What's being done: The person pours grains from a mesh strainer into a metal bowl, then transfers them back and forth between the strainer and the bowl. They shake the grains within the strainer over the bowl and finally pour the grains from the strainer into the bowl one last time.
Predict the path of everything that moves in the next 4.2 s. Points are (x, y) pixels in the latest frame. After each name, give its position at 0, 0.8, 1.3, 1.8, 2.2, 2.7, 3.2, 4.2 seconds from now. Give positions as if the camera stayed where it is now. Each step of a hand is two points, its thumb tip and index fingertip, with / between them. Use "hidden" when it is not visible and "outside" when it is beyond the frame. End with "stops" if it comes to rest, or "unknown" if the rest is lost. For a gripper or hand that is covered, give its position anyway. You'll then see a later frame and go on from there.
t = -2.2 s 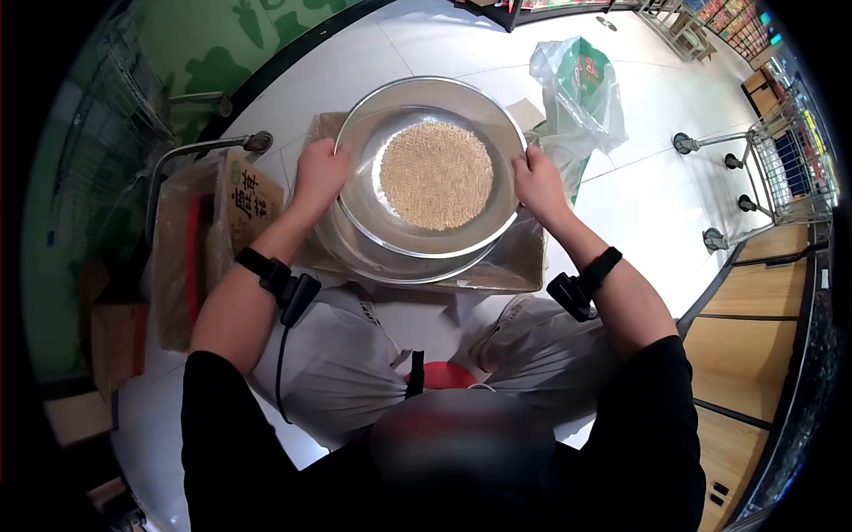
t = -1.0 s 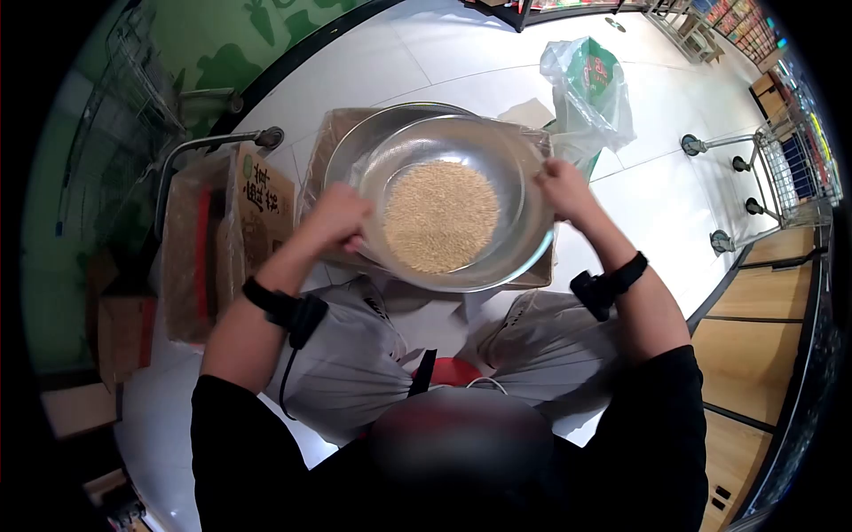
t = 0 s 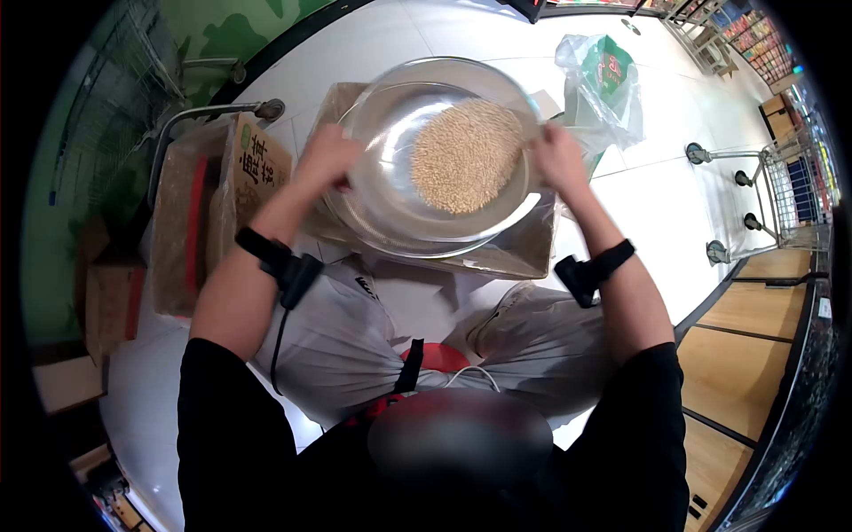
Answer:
coarse wire mesh strainer: (441, 150) (481, 179) (464, 170) (453, 162) (440, 168) (438, 168) (445, 139) (453, 181)
left hand: (367, 145)/(361, 157) (390, 189)/(384, 202) (380, 178)/(376, 193) (373, 158)/(371, 165) (356, 150)/(356, 152) (354, 147)/(354, 149) (352, 130)/(349, 133) (366, 178)/(361, 180)
right hand: (538, 136)/(540, 135) (562, 150)/(560, 146) (553, 144)/(549, 135) (545, 151)/(544, 150) (531, 167)/(535, 172) (528, 170)/(535, 174) (549, 141)/(546, 143) (548, 172)/(548, 175)

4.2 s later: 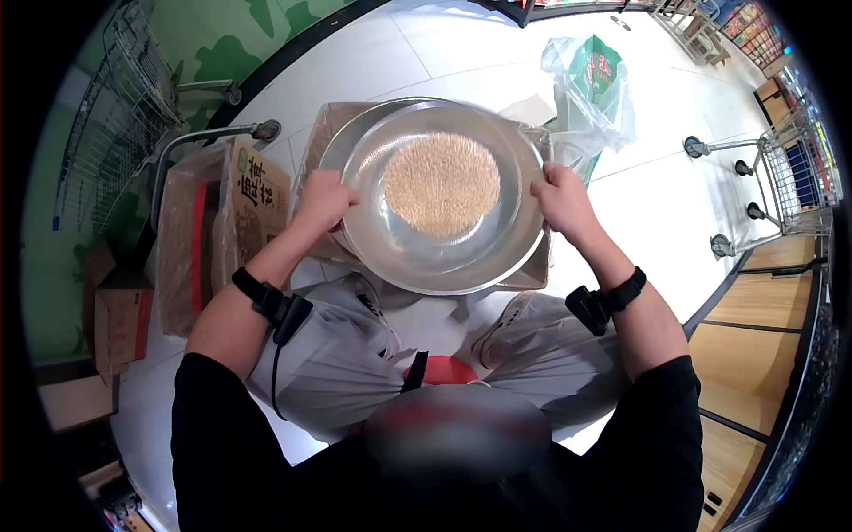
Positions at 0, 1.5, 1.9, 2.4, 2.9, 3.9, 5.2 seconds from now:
coarse wire mesh strainer: (443, 198) (448, 151) (445, 114) (448, 94) (442, 92) (428, 93) (428, 90)
left hand: (357, 200)/(353, 202) (351, 147)/(350, 153) (352, 118)/(344, 132) (349, 92)/(341, 109) (343, 90)/(334, 111) (327, 87)/(320, 102) (316, 77)/(312, 79)
right hand: (539, 182)/(539, 186) (559, 142)/(553, 137) (549, 127)/(555, 131) (551, 111)/(564, 126) (546, 109)/(558, 122) (534, 102)/(550, 116) (543, 90)/(546, 85)

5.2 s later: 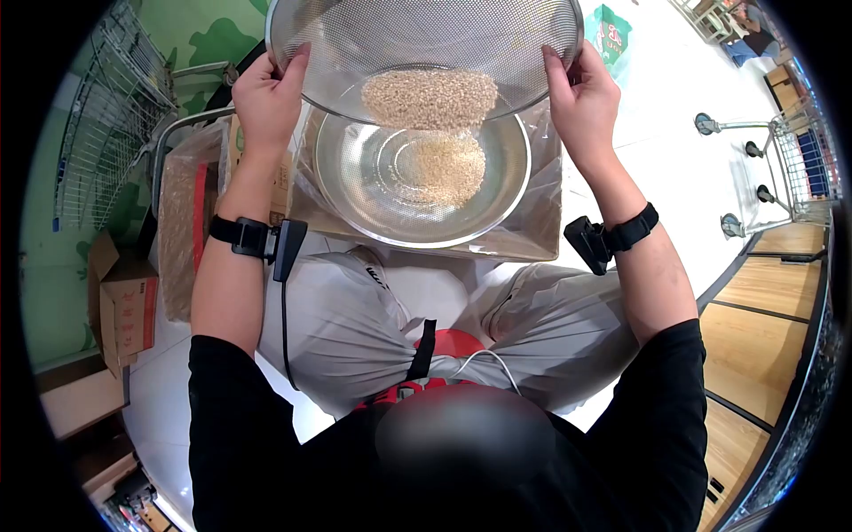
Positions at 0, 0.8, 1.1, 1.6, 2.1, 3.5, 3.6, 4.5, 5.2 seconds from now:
coarse wire mesh strainer: (425, 51) (426, 38) (426, 29) outside (487, 70) (627, 55) (629, 54) (631, 55) (649, 55)
perforated metal bowl: (422, 160) (422, 160) (422, 160) (422, 160) (422, 160) (452, 168) (463, 151) (407, 138) (467, 182)
left hand: (308, 45)/(304, 47) (295, 39)/(293, 42) (290, 34)/(285, 43) (277, 39)/(271, 46) (342, 140)/(321, 128) (351, 217)/(355, 202) (353, 201)/(357, 188) (318, 205)/(320, 189) (354, 225)/(357, 210)
right hand: (546, 49)/(549, 45) (559, 46)/(565, 41) (563, 41)/(570, 46) (560, 47)/(571, 52) (592, 88)/(590, 63) (687, 125)/(685, 118) (688, 123)/(684, 118) (688, 121)/(686, 115) (690, 125)/(691, 124)

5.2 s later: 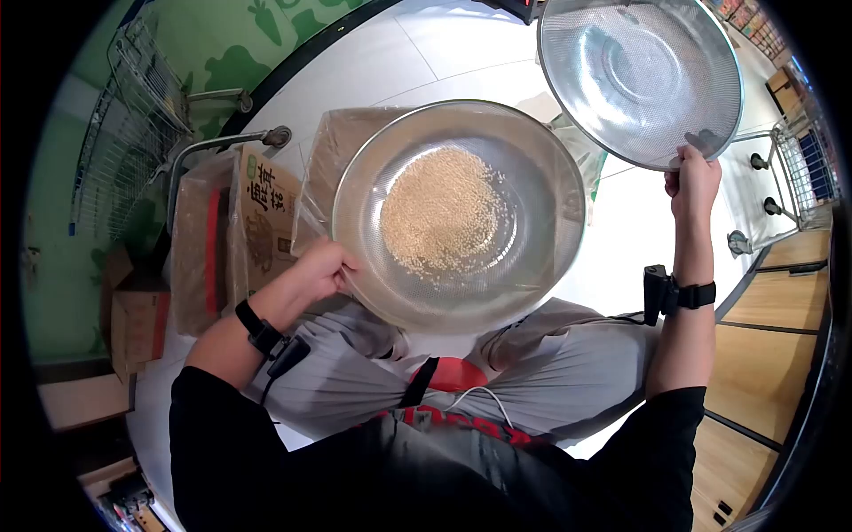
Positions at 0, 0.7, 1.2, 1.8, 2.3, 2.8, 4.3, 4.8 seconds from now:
perforated metal bowl: (458, 217) (401, 167) (397, 169) (415, 172) (415, 164) (406, 187) (453, 230) (452, 200)
left hand: (355, 257)/(358, 242) (328, 224)/(331, 212) (319, 224)/(320, 205) (337, 226)/(337, 210) (331, 221)/(335, 204) (322, 244)/(329, 224) (344, 250)/(352, 230) (345, 226)/(348, 206)

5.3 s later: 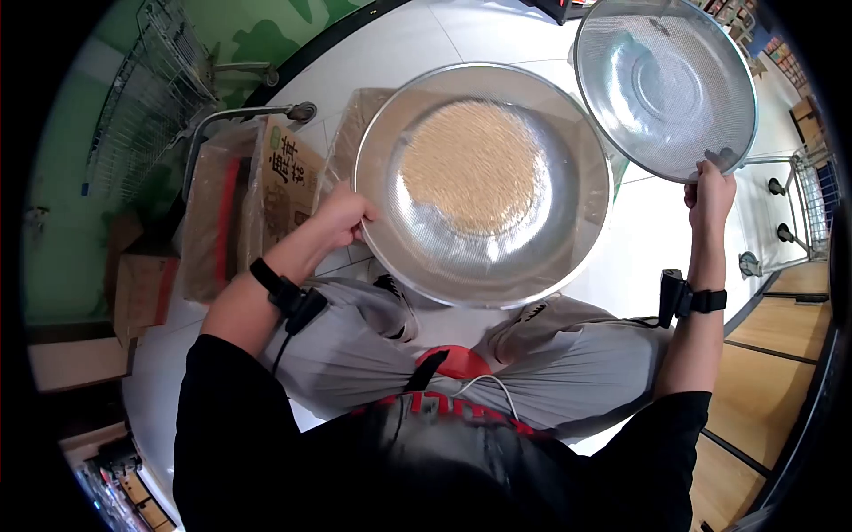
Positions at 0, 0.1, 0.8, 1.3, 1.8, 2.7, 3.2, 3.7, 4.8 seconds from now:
coarse wire mesh strainer: (664, 88) (665, 88) (670, 93) (680, 94) (684, 97) (678, 90) stops
perforated metal bowl: (483, 185) (468, 187) (415, 146) (435, 163) (422, 164) (455, 184) (461, 194) (461, 168) (457, 202)
left hand: (376, 208)/(379, 193) (358, 213)/(364, 199) (323, 198)/(330, 185) (343, 193)/(349, 180) (329, 194)/(332, 175) (341, 200)/(347, 185) (352, 201)/(360, 186) (346, 191)/(356, 175) (341, 195)/(348, 176)

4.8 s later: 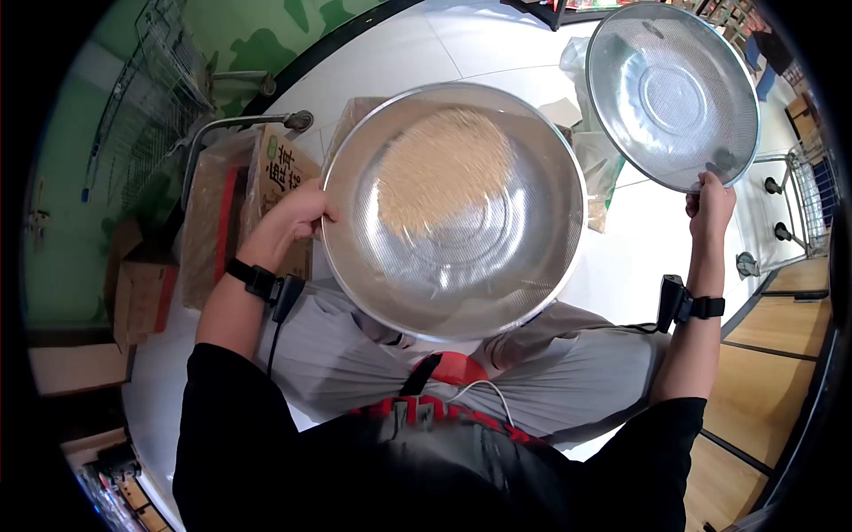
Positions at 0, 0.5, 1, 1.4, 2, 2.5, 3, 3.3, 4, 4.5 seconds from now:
perforated metal bowl: (454, 211) (437, 187) (441, 199) (426, 159) (406, 152) (430, 151) (423, 158) (418, 150) (453, 185) (443, 175)
left hand: (337, 205)/(345, 186) (338, 211)/(344, 194) (341, 223)/(347, 207) (331, 200)/(336, 187) (320, 194)/(321, 181) (338, 199)/(342, 182) (328, 199)/(334, 186) (323, 199)/(332, 186) (341, 208)/(346, 188) (339, 207)/(347, 191)

